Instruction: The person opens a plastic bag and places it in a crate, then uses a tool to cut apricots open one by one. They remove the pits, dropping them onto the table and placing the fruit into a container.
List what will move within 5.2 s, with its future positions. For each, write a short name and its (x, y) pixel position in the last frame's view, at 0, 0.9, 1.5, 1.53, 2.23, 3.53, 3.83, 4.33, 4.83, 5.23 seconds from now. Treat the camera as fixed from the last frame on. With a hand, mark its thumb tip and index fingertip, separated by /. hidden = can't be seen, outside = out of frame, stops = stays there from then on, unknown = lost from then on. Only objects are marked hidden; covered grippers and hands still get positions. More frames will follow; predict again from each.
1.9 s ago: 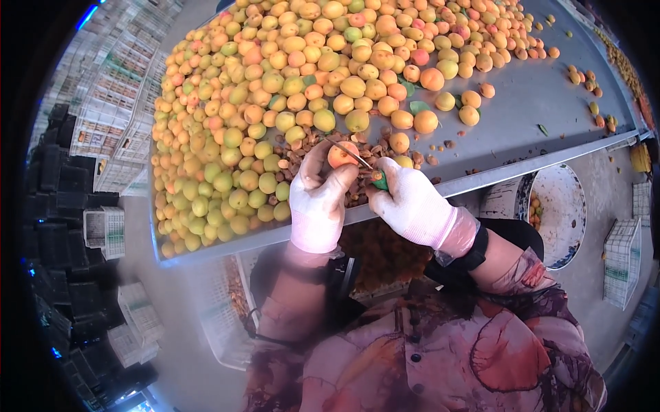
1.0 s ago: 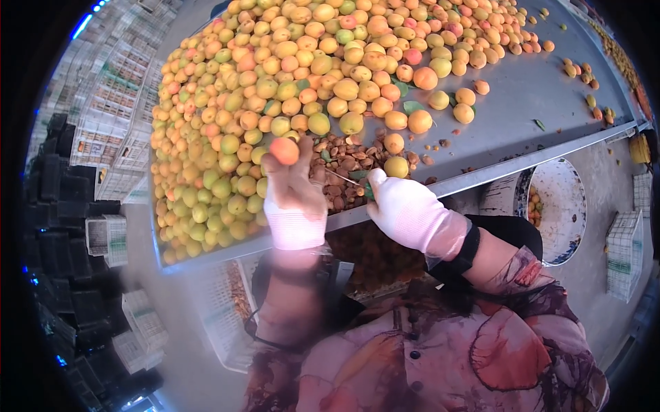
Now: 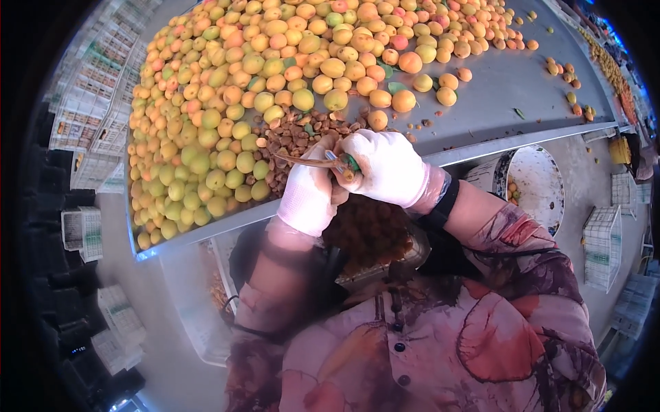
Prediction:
green-handled curved knife: (332, 164) (384, 114) (370, 129) (371, 130) (366, 134) (501, 130) (506, 138) (497, 135) (506, 84) (499, 71)
small orange apricot: (342, 175) (332, 162) (332, 174) (333, 174) (332, 175) hidden hidden hidden hidden hidden
left hand: (324, 139)/(342, 146) (315, 154)/(342, 146) (321, 167)/(335, 161) (322, 168)/(337, 164) (350, 180)/(342, 165) (372, 234)/(373, 212) (357, 248)/(358, 224) (336, 224)/(327, 203) (384, 139)/(373, 121) (388, 48)/(378, 34)
right hand: (333, 174)/(352, 153) (378, 122)/(376, 147) (368, 142)/(364, 175) (369, 143)/(365, 175) (360, 154)/(350, 161) (532, 79)/(506, 82) (536, 85)/(509, 86) (515, 82)/(488, 92) (499, 84)/(487, 85) (495, 70)/(483, 70)

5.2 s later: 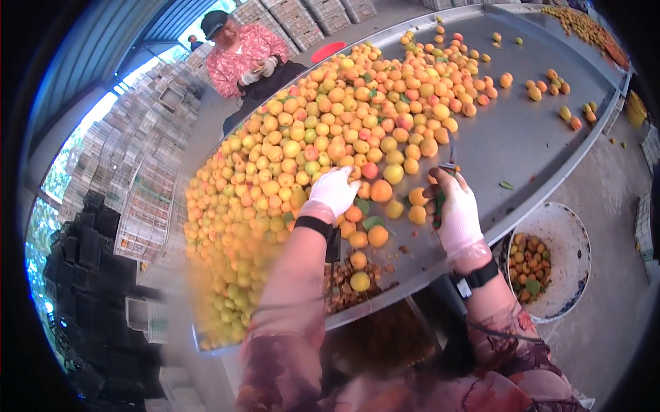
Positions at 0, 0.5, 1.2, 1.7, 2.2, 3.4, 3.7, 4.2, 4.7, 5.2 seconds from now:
green-handled curved knife: (450, 168) (437, 160) (472, 136) (509, 100) (486, 87) (399, 156) (374, 167) (397, 179) (389, 222) (370, 240)
red-blushed apricot: (369, 170) (369, 170) (369, 170) (369, 170) (369, 170) (377, 232) (374, 227) (374, 227) (282, 290) (165, 358)
left hand: (358, 183)/(349, 169) (351, 146)/(334, 139) (377, 197)/(368, 183) (367, 139)/(358, 126) (380, 97)/(384, 91) (369, 163)/(374, 158) (323, 208)/(316, 195) (354, 252)/(345, 235) (375, 238)/(367, 225) (173, 365)/(175, 348)
right hand: (442, 172)/(435, 175) (427, 164)/(424, 168) (470, 140)/(465, 139) (513, 109)/(514, 109) (491, 97)/(489, 92) (416, 162)/(408, 155) (392, 178)/(383, 167) (398, 206)/(399, 191) (388, 237)/(386, 217) (362, 253)/(362, 238)

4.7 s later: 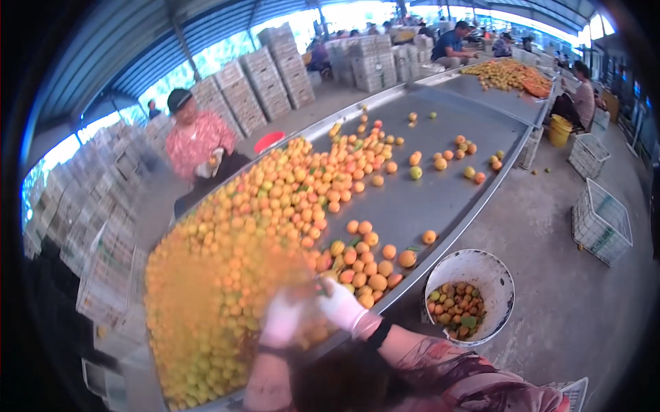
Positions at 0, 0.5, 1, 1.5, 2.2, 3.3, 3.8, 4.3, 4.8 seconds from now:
green-handled curved knife: (321, 285) (306, 299) (289, 314) (280, 329) (278, 345) (274, 349) (276, 347) (275, 347) (272, 332)
red-blushed apricot: (242, 336) (151, 387) (246, 358) (261, 346) (258, 347) (257, 348) (257, 350) (247, 353) (267, 355)
left hand: (310, 297)/(304, 288) (157, 394)/(157, 381) (252, 363)/(248, 351) (248, 347)/(261, 336) (248, 352)/(257, 337) (244, 354)/(258, 340) (238, 355)/(258, 341) (234, 359)/(246, 343) (274, 364)/(264, 345)
right hand: (321, 296)/(318, 281) (301, 309)/(300, 299) (297, 327)/(297, 320) (284, 338)/(283, 334) (282, 356)/(286, 349) (284, 358)/(286, 348) (289, 355)/(290, 346) (279, 358)/(285, 349) (269, 343)/(277, 352)

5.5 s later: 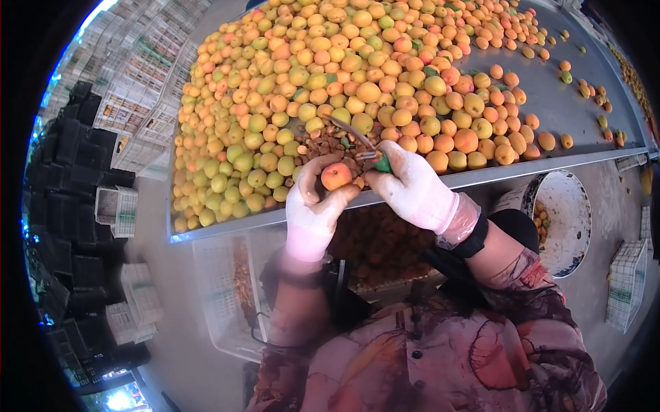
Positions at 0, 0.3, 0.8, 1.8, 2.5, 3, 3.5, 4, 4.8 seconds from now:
green-handled curved knife: (374, 153) (372, 164) (372, 164) (374, 157) (362, 176) (356, 177) (359, 185) (370, 156) (362, 168)
red-blushed apricot: (336, 177) (346, 178) (347, 177) (344, 172) (335, 164) (336, 163) (299, 159) (354, 174) (359, 182)
left hand: (354, 190)/(338, 160) (360, 194)/(348, 159) (363, 192)/(354, 156) (350, 182)/(350, 150) (341, 172)/(331, 150) (349, 173)/(338, 153) (282, 160)/(293, 143) (358, 181)/(351, 163) (354, 179)/(355, 176)
right hand: (372, 173)/(380, 164) (373, 186)/(382, 178) (378, 188)/(385, 178) (375, 191)/(384, 198) (367, 200)/(377, 184) (362, 198)/(371, 179) (374, 200)/(380, 186) (359, 172)/(372, 171) (353, 195)/(370, 179)

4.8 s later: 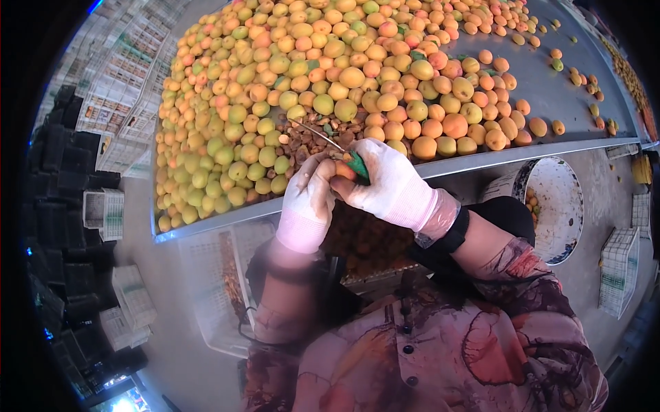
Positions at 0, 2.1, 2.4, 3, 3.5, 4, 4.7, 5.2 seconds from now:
green-handled curved knife: (346, 156) (344, 172) (338, 171) (337, 162) (337, 144) (343, 149) (419, 103) (449, 108)
red-blushed apricot: (343, 171) (336, 184) (335, 187) (321, 179) (321, 184) (321, 184) hidden hidden
left hand: (338, 168)/(339, 165) (322, 172)/(341, 171) (320, 174)/(338, 182) (300, 170)/(321, 164) (300, 171)/(320, 166) (302, 169)/(321, 168) (366, 222)/(366, 212) (381, 201)/(382, 188)
right hand: (338, 185)/(356, 167) (349, 197)/(347, 173) (348, 195)/(344, 168) (335, 184)/(343, 164) (324, 176)/(317, 164) (335, 181)/(329, 176) (421, 117)/(429, 109) (452, 130)/(457, 118)

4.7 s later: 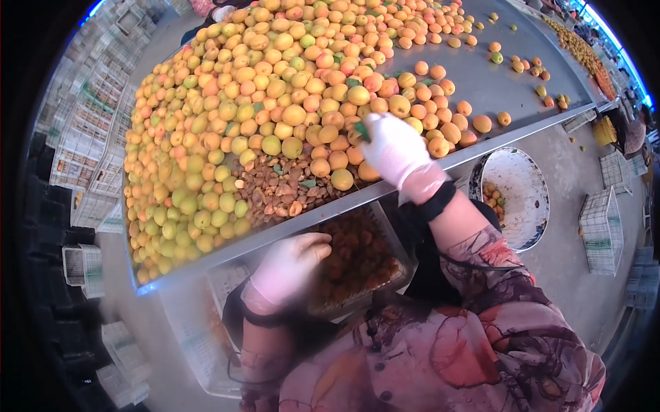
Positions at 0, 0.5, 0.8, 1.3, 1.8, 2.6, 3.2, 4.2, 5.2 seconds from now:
green-handled curved knife: (360, 129) (392, 127) (391, 119) (392, 127) (397, 117) (332, 177) (328, 179) (316, 183) (311, 189)
large orange apricot: hidden hidden hidden hidden (385, 134) (305, 180) (307, 182) (286, 175) (285, 177)
left hand: (326, 250)/(326, 240) (335, 228)/(336, 215) (333, 205)/(334, 193) (331, 194)/(333, 183) (331, 193)/(328, 176) (318, 196)/(301, 161) (315, 194)/(304, 164) (284, 183)/(281, 157) (290, 185)/(283, 168)
right hand: (363, 141)/(371, 132) (398, 147)/(401, 135) (391, 145)/(395, 123) (395, 151)/(405, 136) (385, 147)/(396, 124) (334, 196)/(343, 190) (329, 199)/(340, 187) (322, 203)/(327, 191) (318, 210)/(326, 195)

